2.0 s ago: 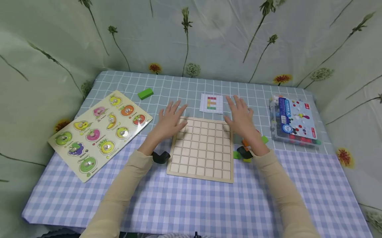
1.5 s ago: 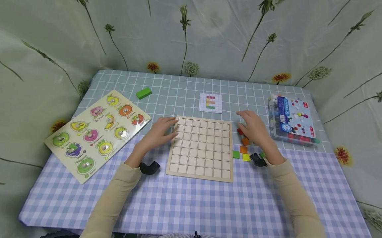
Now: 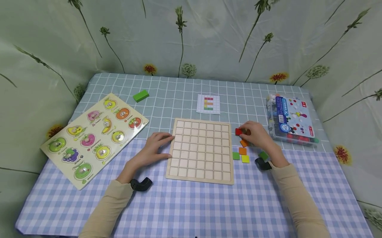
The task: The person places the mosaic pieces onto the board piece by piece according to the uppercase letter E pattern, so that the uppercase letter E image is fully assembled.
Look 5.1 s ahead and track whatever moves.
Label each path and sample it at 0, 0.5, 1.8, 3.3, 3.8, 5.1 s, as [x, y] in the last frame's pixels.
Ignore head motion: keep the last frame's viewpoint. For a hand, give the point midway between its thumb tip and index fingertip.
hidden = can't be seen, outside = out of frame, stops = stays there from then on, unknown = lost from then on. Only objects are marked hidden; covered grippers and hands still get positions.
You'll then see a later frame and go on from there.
red square tile: [238, 132] [227, 128] [199, 133] stops
right hand: [239, 133] [226, 130] [197, 133] [233, 130] [240, 132] [245, 136]

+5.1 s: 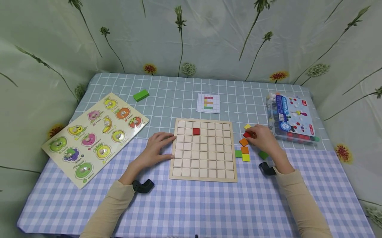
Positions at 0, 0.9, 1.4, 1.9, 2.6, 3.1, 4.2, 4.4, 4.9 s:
red square tile: [247, 135] [225, 129] [214, 130] [210, 131] [204, 131] stops
right hand: [245, 135] [222, 129] [211, 130] [206, 131] [200, 133] [211, 130] [251, 129] [253, 129] [255, 129]

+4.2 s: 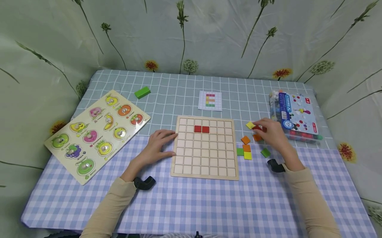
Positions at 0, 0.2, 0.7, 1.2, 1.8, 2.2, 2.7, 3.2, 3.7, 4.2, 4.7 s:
red square tile: [256, 128] [256, 128] [257, 129] [256, 129] [254, 130] [249, 127] [237, 126] [226, 127] [217, 128] [214, 130] [213, 130]
right hand: [253, 127] [255, 128] [257, 128] [255, 130] [254, 130] [247, 127] [235, 126] [222, 127] [214, 128] stops

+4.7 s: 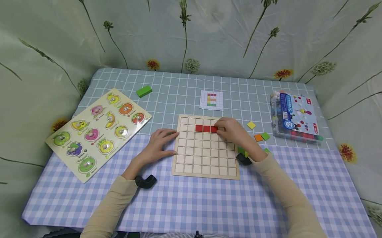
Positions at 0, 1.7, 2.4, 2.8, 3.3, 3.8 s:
yellow square tile: [251, 125] [248, 126] [246, 124] [233, 126] [216, 132] [205, 136]
right hand: [214, 129] [249, 126] [247, 124] [233, 126] [216, 132] [204, 135]

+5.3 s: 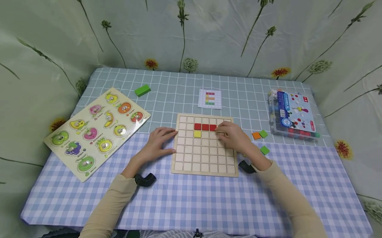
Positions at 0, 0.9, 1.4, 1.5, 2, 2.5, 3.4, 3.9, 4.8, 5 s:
orange square tile: [245, 138] [245, 138] [244, 138] [244, 138] [244, 137] [232, 135] [209, 139] [203, 142] [197, 142] [197, 141]
right hand: [215, 133] [239, 134] [243, 137] [244, 137] [243, 137] [230, 135] [207, 139] [200, 142] [195, 143] [195, 143]

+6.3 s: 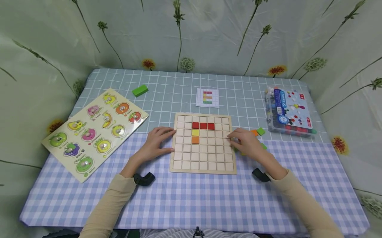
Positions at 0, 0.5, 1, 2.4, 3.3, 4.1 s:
orange square tile: [244, 145] [244, 145] [244, 144] [239, 136] [212, 138] [204, 140]
right hand: [227, 140] [241, 141] [242, 144] [237, 136] [211, 139] [203, 141]

